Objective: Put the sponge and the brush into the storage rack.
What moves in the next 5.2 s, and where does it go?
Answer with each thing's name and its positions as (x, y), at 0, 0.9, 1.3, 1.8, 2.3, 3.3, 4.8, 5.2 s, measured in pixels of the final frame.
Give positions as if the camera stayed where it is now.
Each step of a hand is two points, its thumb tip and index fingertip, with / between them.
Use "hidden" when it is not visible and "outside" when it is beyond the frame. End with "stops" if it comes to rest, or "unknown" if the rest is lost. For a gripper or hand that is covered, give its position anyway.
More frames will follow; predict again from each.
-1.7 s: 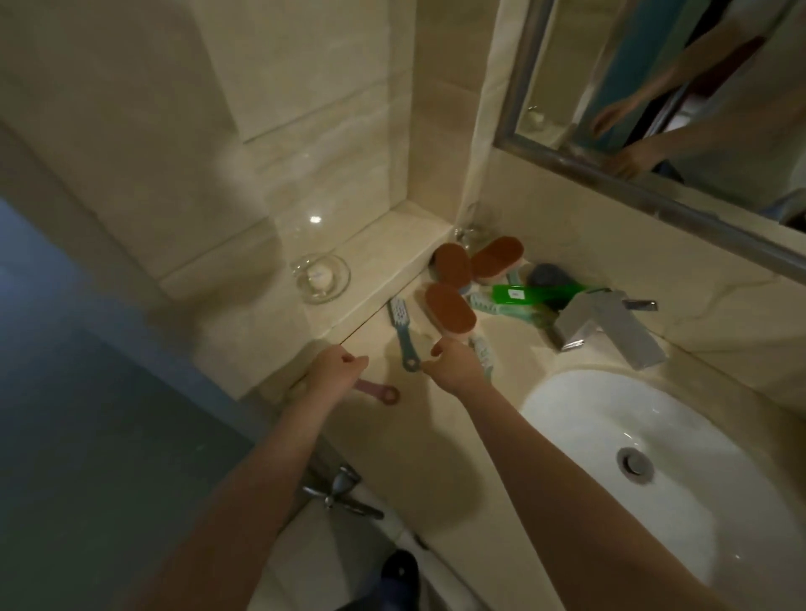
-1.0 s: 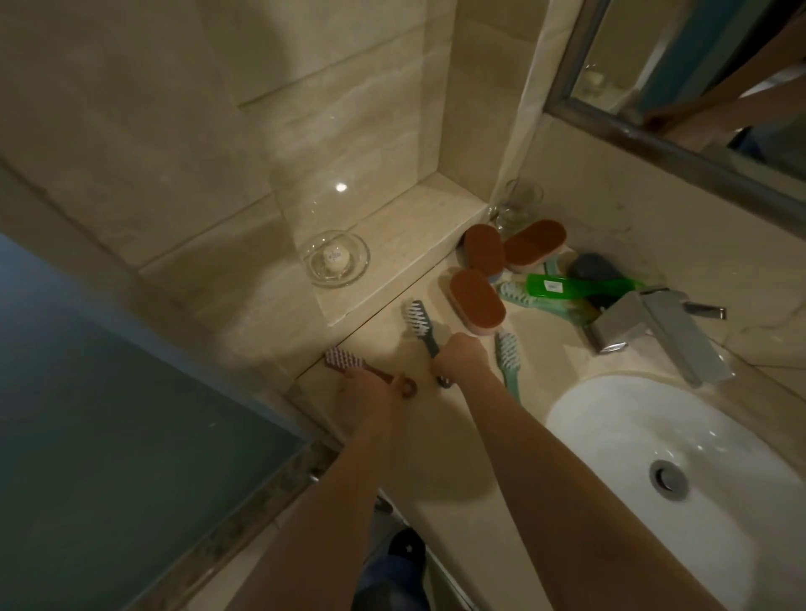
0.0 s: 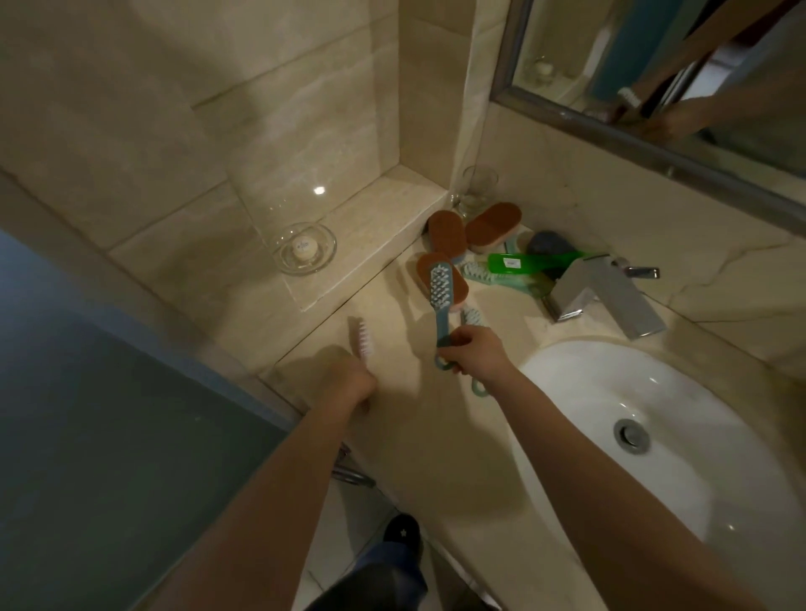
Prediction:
pink scrub brush: (364, 349) (685, 313) outside outside outside outside outside outside
dark blue scrub brush: (442, 310) outside outside outside outside outside stops
left hand: (370, 377)/(358, 370) (688, 348)/(684, 353) outside outside outside outside (551, 336)/(558, 335) (451, 290)/(453, 268)
right hand: (439, 354)/(447, 352) (769, 392)/(765, 397) outside outside outside outside (616, 390)/(613, 386) (491, 363)/(498, 356)

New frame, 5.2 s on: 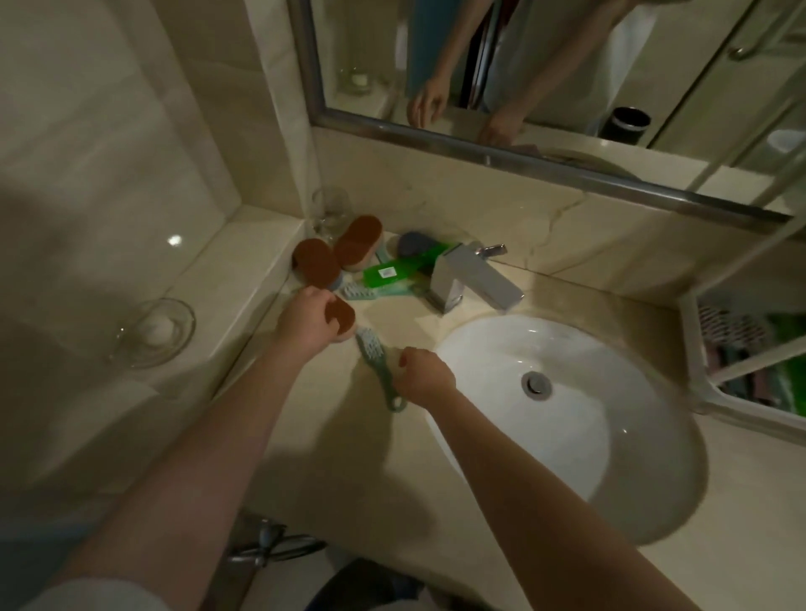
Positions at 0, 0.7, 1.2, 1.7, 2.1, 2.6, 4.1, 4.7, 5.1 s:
mint green scrub brush: (380, 367) (375, 360) (429, 320) (601, 329) (748, 371) outside hidden outside outside
brown and peach sponge: (335, 316) (331, 330) (370, 319) (512, 325) (634, 355) (718, 383) outside outside outside
left hand: (335, 321)/(330, 298) (350, 340)/(339, 310) (387, 318)/(358, 297) (540, 318)/(504, 295) (681, 352)/(627, 327) (769, 379)/(709, 353) outside outside outside
right hand: (396, 377)/(400, 367) (393, 384)/(391, 381) (429, 349)/(430, 351) (585, 353)/(586, 360) (728, 396)/(726, 404) outside outside outside outside

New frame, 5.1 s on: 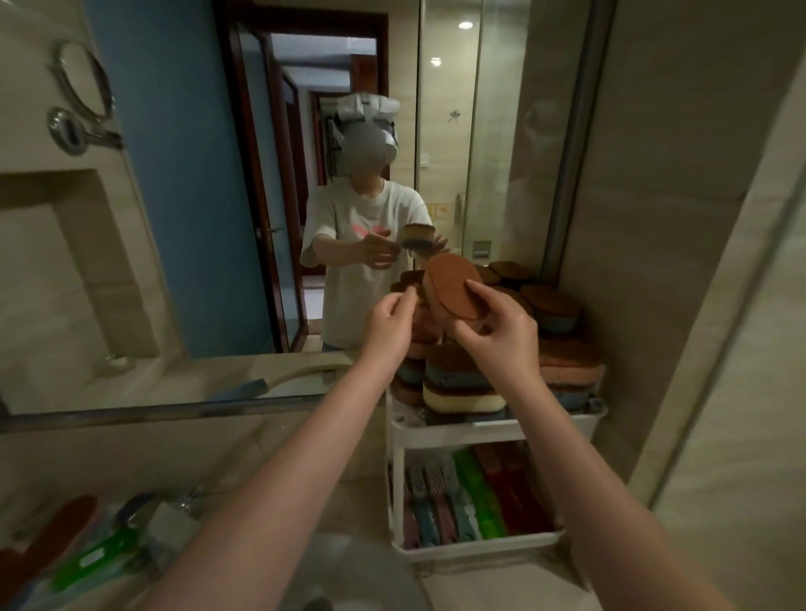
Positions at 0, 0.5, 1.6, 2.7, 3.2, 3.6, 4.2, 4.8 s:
bright green brush: (97, 558) (97, 558) (97, 558) (83, 559) (101, 514) (29, 502) (109, 503) (275, 549)
brown and peach sponge: (455, 290) (467, 309) stops
brown and blue sponge: (9, 573) (9, 573) (9, 573) outside (6, 570) outside (62, 530) (231, 517)
left hand: (410, 284)/(423, 295) (421, 317)/(429, 329) (238, 371)/(242, 370) outside (31, 563)/outside (14, 575)/outside (58, 541)/(17, 528) (224, 533)/(223, 511)
right hand: (451, 319)/(469, 279) (453, 323)/(472, 297) (276, 385)/(281, 372) (71, 568)/(76, 540) (72, 541)/(65, 514) (19, 525)/(31, 481) (109, 453)/(120, 463) (267, 558)/(260, 529)

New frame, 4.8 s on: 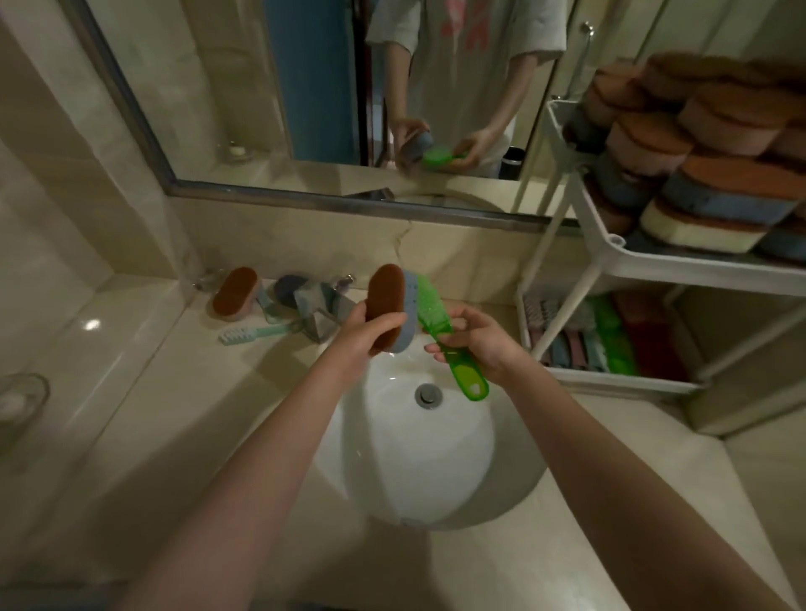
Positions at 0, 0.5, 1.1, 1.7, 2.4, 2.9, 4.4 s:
bright green brush: (450, 340) (494, 371) (586, 432) (630, 337) (607, 330) (610, 337) (610, 337)
brown and blue sponge: (392, 307) (462, 320) (590, 396) (615, 345) (607, 348) (642, 345) (690, 87)
left hand: (404, 317)/(394, 300) (465, 328)/(456, 311) (592, 416)/(571, 378) (623, 365)/(585, 331) (624, 367)/(580, 335) (646, 365)/(615, 333) (637, 83)/(627, 124)
right hand: (440, 345)/(434, 321) (496, 378)/(492, 371) (602, 449)/(604, 438) (638, 369)/(648, 362) (632, 353)/(627, 349) (659, 316)/(655, 315) (676, 99)/(711, 75)

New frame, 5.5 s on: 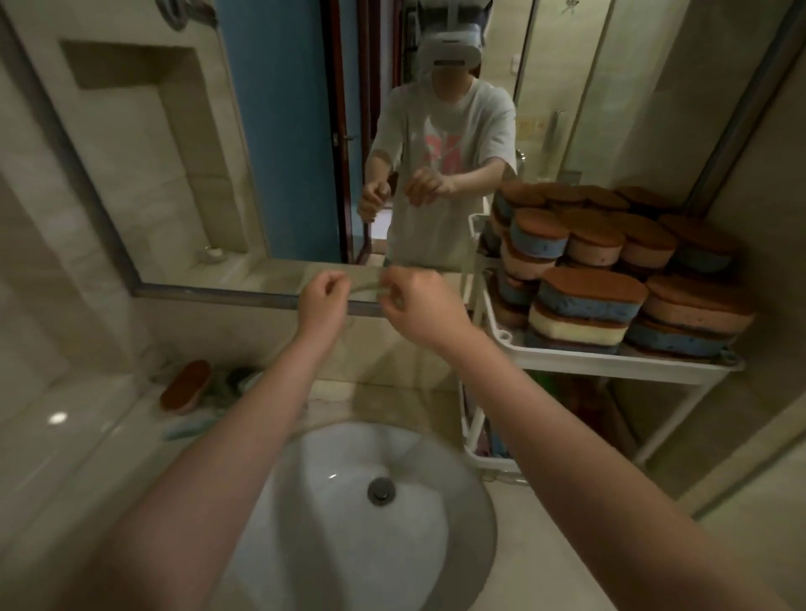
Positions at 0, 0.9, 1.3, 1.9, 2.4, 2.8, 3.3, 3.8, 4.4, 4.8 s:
brown and peach sponge: (186, 387) (183, 380) (196, 381) (181, 361) (191, 317) (238, 289) (387, 262) (536, 245) (605, 236) (629, 252)
brown and blue sponge: (241, 379) (206, 371) (222, 375) (199, 348) (187, 299) (261, 273) (413, 260) (637, 238) (723, 270) (711, 275)
left hand: (348, 275)/(354, 281) (180, 382)/(169, 381) (201, 393)/(177, 381) (186, 369)/(169, 363) (193, 323)/(181, 301) (237, 297)/(231, 272) (387, 279)/(377, 242) (536, 258)/(508, 221) (602, 246)/(578, 209) (621, 260)/(614, 217)
right hand: (383, 292)/(382, 281) (218, 386)/(235, 364) (237, 391)/(250, 373) (201, 360)/(225, 336) (211, 288)/(217, 296) (296, 257)/(300, 254) (434, 230)/(418, 235) (606, 235)/(633, 205) (685, 288)/(681, 241) (689, 282)/(680, 253)

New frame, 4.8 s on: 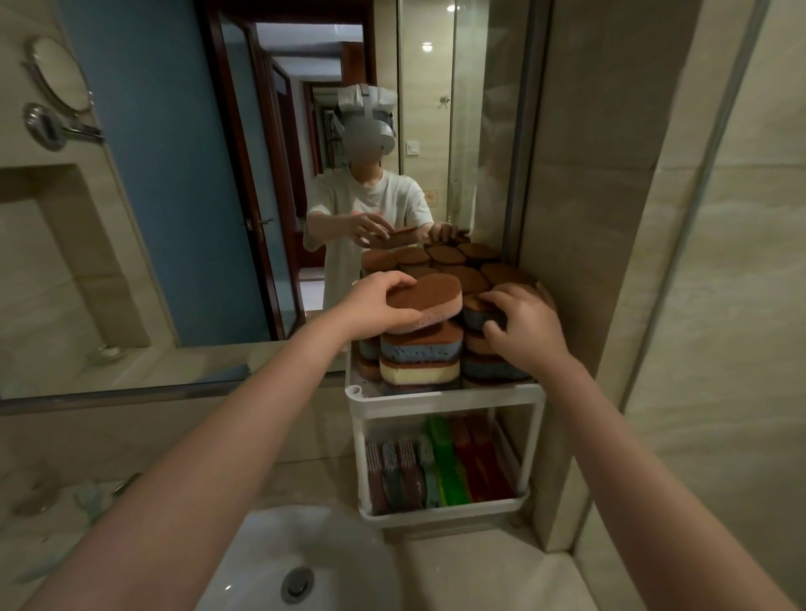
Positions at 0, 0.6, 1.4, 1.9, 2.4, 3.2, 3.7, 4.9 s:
brown and peach sponge: (423, 302) (425, 315) (406, 318) hidden hidden hidden hidden hidden
mint green scrub brush: (68, 553) (68, 553) (68, 553) (68, 553) (68, 553) (44, 535) outside outside
mint green scrub brush: (81, 512) (81, 512) (81, 512) (81, 512) (81, 512) (81, 512) (71, 502) (55, 511)
left hand: (423, 309)/(418, 275) (416, 318)/(425, 290) (253, 320)/(259, 314) (34, 450)/(39, 447) outside outside outside outside
right hand: (486, 318)/(481, 295) (479, 302)/(481, 301) (291, 344)/(294, 329) (76, 470)/(84, 456) (70, 545)/(71, 536) (40, 538)/(42, 535) (76, 506)/(96, 500) (71, 530)/(76, 527)

